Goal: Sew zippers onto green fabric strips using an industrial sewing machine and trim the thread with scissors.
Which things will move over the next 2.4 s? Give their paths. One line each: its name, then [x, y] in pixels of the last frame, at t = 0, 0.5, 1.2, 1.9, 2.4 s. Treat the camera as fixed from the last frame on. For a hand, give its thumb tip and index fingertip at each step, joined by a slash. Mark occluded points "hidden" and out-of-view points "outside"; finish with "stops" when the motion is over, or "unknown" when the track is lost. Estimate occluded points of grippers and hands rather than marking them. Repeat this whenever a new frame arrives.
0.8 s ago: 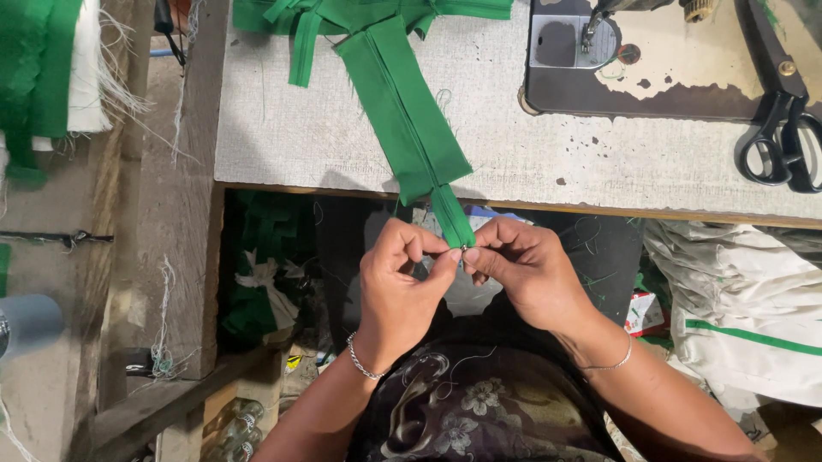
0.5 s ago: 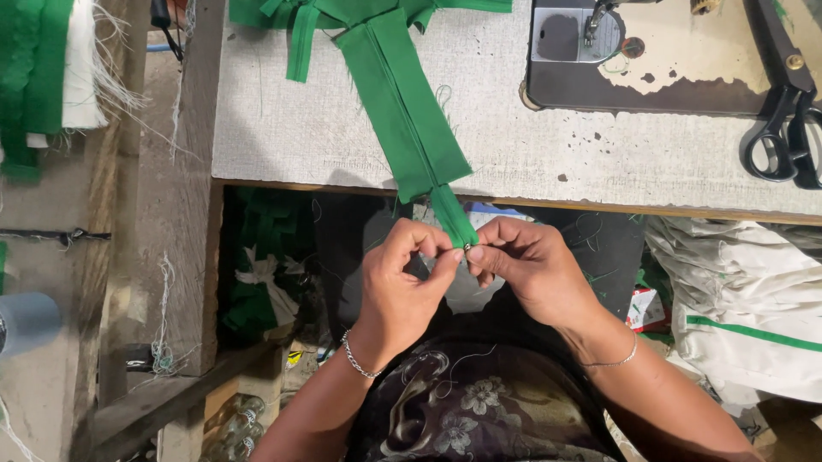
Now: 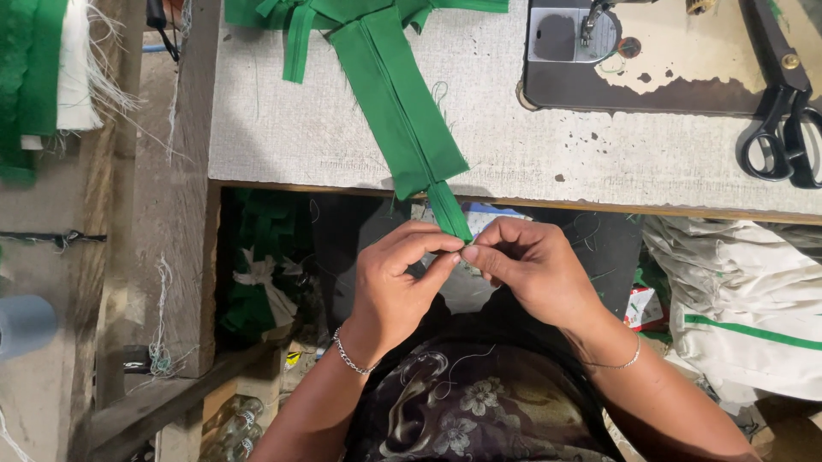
green fabric strip with zipper: [399, 110] [399, 114] [398, 119] [403, 114] [462, 95]
small metal zipper slider: [464, 248] [448, 257] [435, 258] [455, 258] [590, 114]
left hand: [456, 250]/[460, 244] [452, 263]/[446, 253] [437, 257]/[428, 258] [455, 256]/[455, 253] [584, 122]/[589, 115]
right hand: [467, 251]/[475, 263] [470, 243]/[464, 251] [451, 250]/[447, 265] [469, 259]/[465, 256] [592, 133]/[593, 138]

